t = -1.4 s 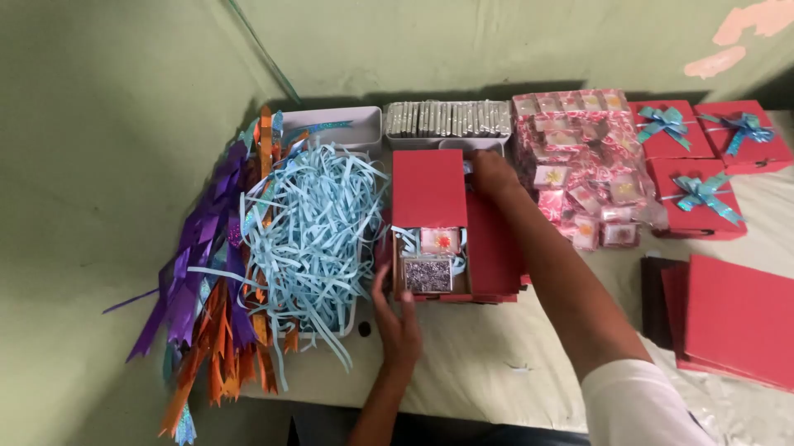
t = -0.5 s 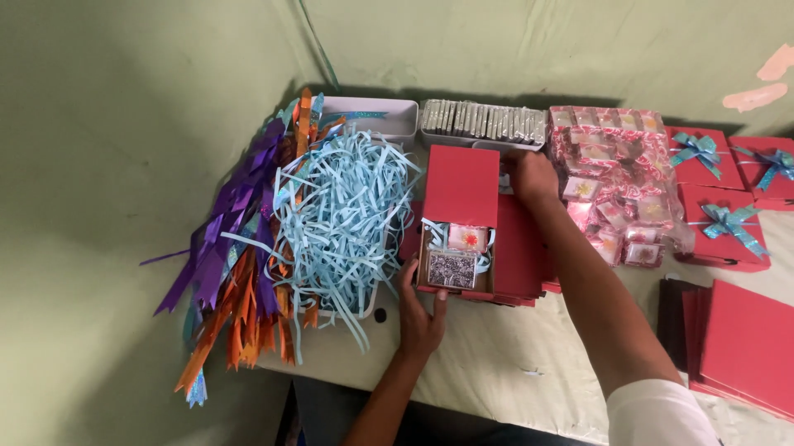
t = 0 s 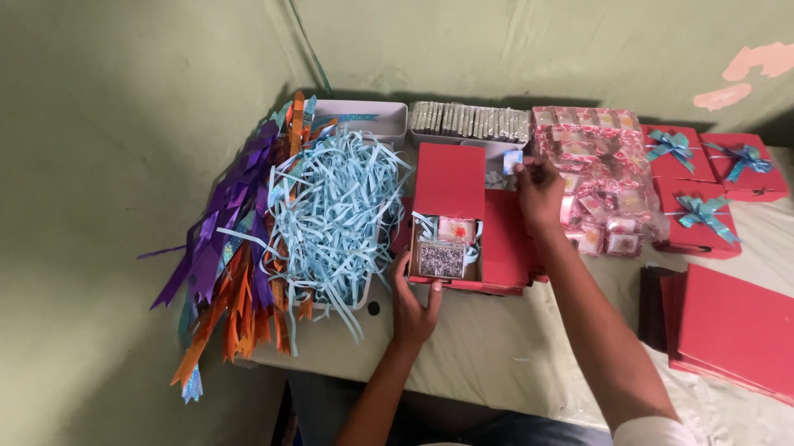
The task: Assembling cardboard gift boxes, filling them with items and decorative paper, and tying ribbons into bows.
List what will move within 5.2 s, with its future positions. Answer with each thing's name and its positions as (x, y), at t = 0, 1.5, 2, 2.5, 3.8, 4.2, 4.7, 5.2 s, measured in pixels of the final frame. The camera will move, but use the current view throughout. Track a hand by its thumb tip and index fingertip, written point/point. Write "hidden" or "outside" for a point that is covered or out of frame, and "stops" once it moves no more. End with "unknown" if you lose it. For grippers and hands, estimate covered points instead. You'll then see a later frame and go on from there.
red sliding gift box: (448, 213) (476, 285) (473, 353) (468, 334) (469, 337) (473, 336) (472, 321) (468, 325)
small blue and white packet: (512, 161) (518, 340) (553, 382) (540, 356) hidden hidden hidden hidden
left hand: (437, 284)/(408, 254) (418, 313)/(407, 299) (413, 324)/(407, 291) (410, 319)/(399, 291) (446, 328)/(430, 292) (447, 327)/(423, 288) (444, 328)/(432, 299) (428, 332)/(419, 299)
right hand: (520, 164)/(520, 164) (546, 304)/(539, 297) (542, 328)/(537, 314) (552, 320)/(537, 303) (510, 314)/(503, 299) (511, 319)/(514, 296) (505, 329)/(522, 324) (502, 340)/(524, 329)

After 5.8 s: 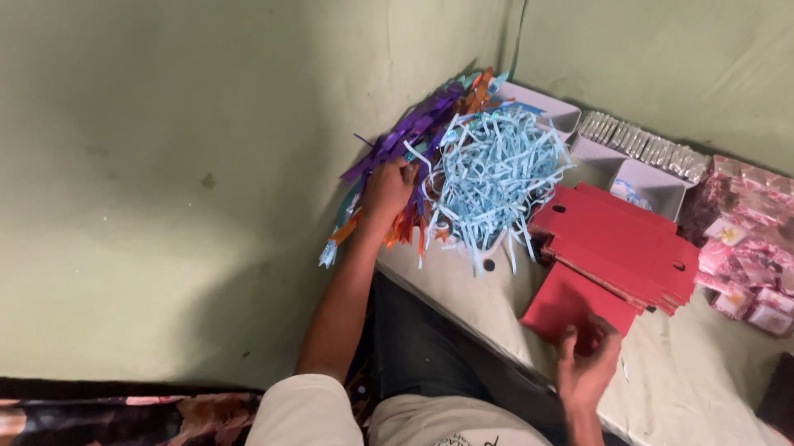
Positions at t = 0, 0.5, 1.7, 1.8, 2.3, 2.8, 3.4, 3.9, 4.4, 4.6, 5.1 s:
purple pull-bow ribbon: hidden hidden (514, 106) (545, 137) (589, 267) (593, 266) (609, 269) (618, 274) (627, 277) stops
left hand: (414, 165)/(407, 183) (429, 182)/(419, 181) (523, 137)/(521, 131) (548, 187)/(556, 184) (594, 298)/(594, 293) (600, 313)/(597, 303) (608, 317)/(607, 303) (598, 311)/(607, 303) (594, 316)/(603, 301) (599, 318)/(610, 306) (590, 323)/(616, 301)
right hand: (575, 330)/(593, 317) (566, 330)/(575, 318) (565, 329)/(572, 319) (569, 329)/(576, 321) (587, 347)/(605, 331) (590, 328)/(595, 324) (578, 327)/(588, 326) (579, 318)/(590, 317) (593, 320)/(591, 316) (583, 320)/(584, 320) (588, 326)/(581, 325)

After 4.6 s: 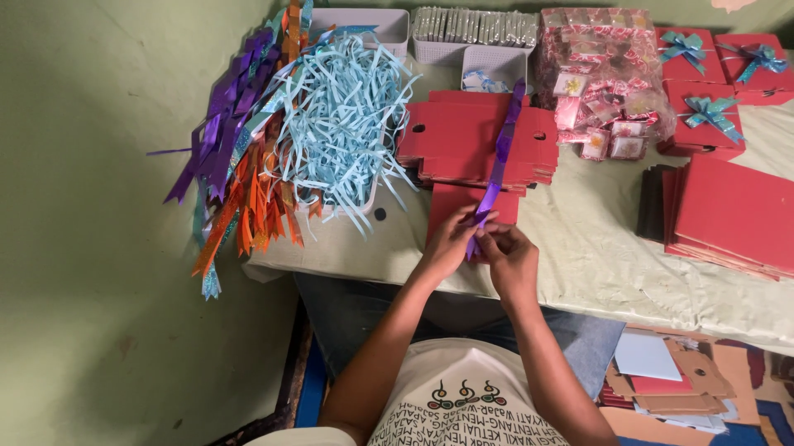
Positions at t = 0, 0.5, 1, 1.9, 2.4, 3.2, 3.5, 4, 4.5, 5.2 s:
purple pull-bow ribbon: (499, 171) (501, 171) (502, 176) (496, 173) (468, 180) (491, 172) (482, 148) (491, 138) (487, 123) (465, 160)
left hand: (488, 221)/(495, 204) (480, 232)/(495, 200) (502, 215)/(505, 210) (497, 210)/(501, 212) (490, 191)/(497, 193) (493, 178)/(493, 185) (504, 165)/(507, 173) (502, 158)/(504, 166) (515, 132)/(516, 142) (479, 172)/(486, 167)
right hand: (477, 230)/(480, 228) (483, 233)/(479, 234) (497, 242)/(490, 244) (489, 242)/(483, 246) (476, 262)/(471, 268) (454, 284)/(454, 288) (454, 295)/(451, 296) (457, 301)/(457, 305) (459, 303)/(458, 307) (456, 284)/(460, 281)

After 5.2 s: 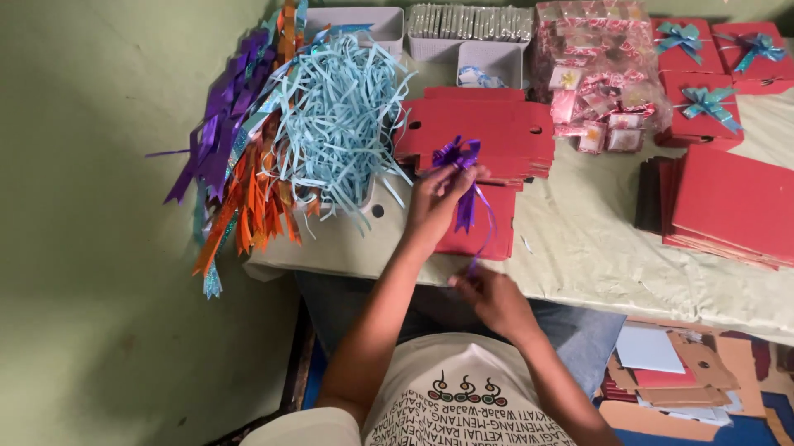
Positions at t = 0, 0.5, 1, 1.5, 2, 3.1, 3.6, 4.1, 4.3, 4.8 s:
purple pull-bow ribbon: (459, 159) (453, 158) (451, 163) (449, 180) (458, 182) (452, 194) (461, 195) (454, 204) (455, 199) (469, 217)
left hand: (473, 171)/(480, 166) (472, 191)/(476, 186) (474, 192)/(477, 186) (469, 179)/(469, 185) (471, 188)/(475, 198) (468, 226)/(471, 202) (461, 218)/(468, 205) (454, 219)/(452, 196) (463, 215)/(458, 192) (449, 236)/(424, 189)
right hand: (454, 283)/(458, 279) (479, 234)/(477, 231) (480, 234)/(467, 232) (477, 255)/(470, 277) (477, 262)/(475, 285) (486, 256)/(484, 258) (520, 236)/(512, 242) (525, 234)/(517, 241) (524, 233)/(515, 240) (537, 204)/(531, 210)

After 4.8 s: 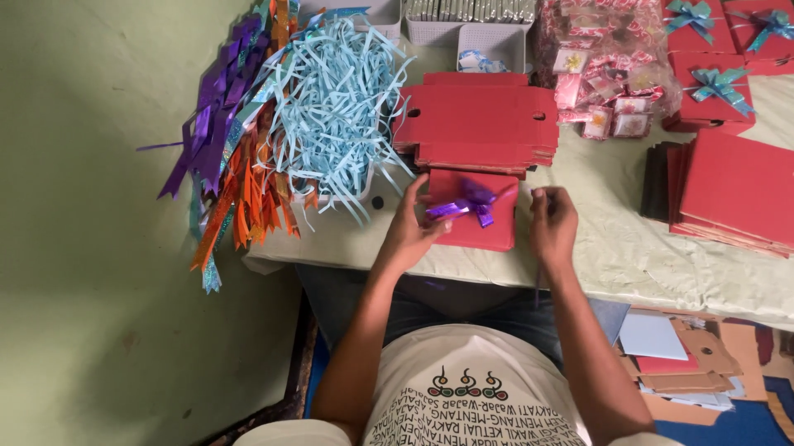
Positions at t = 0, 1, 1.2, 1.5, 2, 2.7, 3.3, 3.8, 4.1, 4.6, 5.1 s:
red sliding gift box: (471, 209) (471, 209) (471, 209) (471, 209) (471, 209) (478, 230) (480, 233) (491, 227) (487, 222) (489, 212) (484, 212)
purple pull-bow ribbon: (471, 204) (473, 210) (474, 212) (467, 211) (466, 228) (480, 235) (475, 238) (491, 216) (487, 211) (492, 199) (489, 200)
left hand: (451, 224)/(424, 176) (424, 235)/(418, 228) (420, 232)/(422, 226) (418, 233)/(417, 228) (418, 240)/(415, 235) (433, 261)/(426, 252) (436, 258)/(440, 241) (443, 248)/(443, 240) (440, 243)/(451, 241) (447, 232)/(458, 236) (446, 227)/(454, 220)
right hand: (542, 189)/(535, 196) (563, 166)/(556, 171) (555, 177)/(549, 183) (548, 173)/(543, 177) (532, 184)/(526, 189) (550, 205)/(553, 211) (530, 227)/(523, 230) (508, 235)/(497, 238) (506, 233)/(494, 236) (489, 234)/(478, 236) (492, 235)/(482, 235)

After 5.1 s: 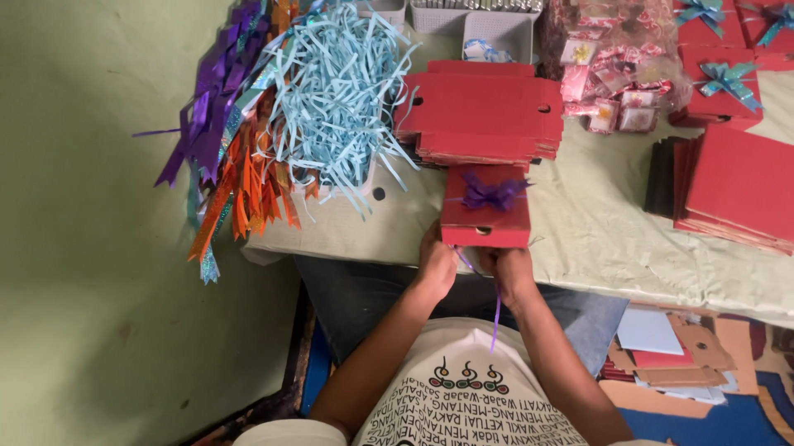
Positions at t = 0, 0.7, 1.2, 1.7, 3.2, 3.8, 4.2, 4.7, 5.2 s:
red sliding gift box: (486, 206) (490, 209) (486, 204) (499, 190) (496, 180) (483, 216) stops
purple pull-bow ribbon: (491, 193) (485, 199) (485, 183) (496, 166) hidden (414, 248) (488, 263) (459, 191) (472, 201)
left hand: (446, 220)/(456, 214) (445, 220)/(452, 219) (474, 226)/(478, 224) (477, 212)/(476, 216) (488, 220)/(486, 218) (495, 227)/(486, 225) (491, 222)/(486, 222) (494, 228)/(496, 228) (493, 224)/(494, 224)
right hand: (494, 229)/(483, 229) (501, 226)/(492, 225) (496, 224)/(488, 227) (506, 212)/(500, 221) (507, 205)/(507, 206) (501, 222)/(497, 223) (500, 221)/(494, 224) (502, 220)/(502, 207) (493, 222)/(483, 218)

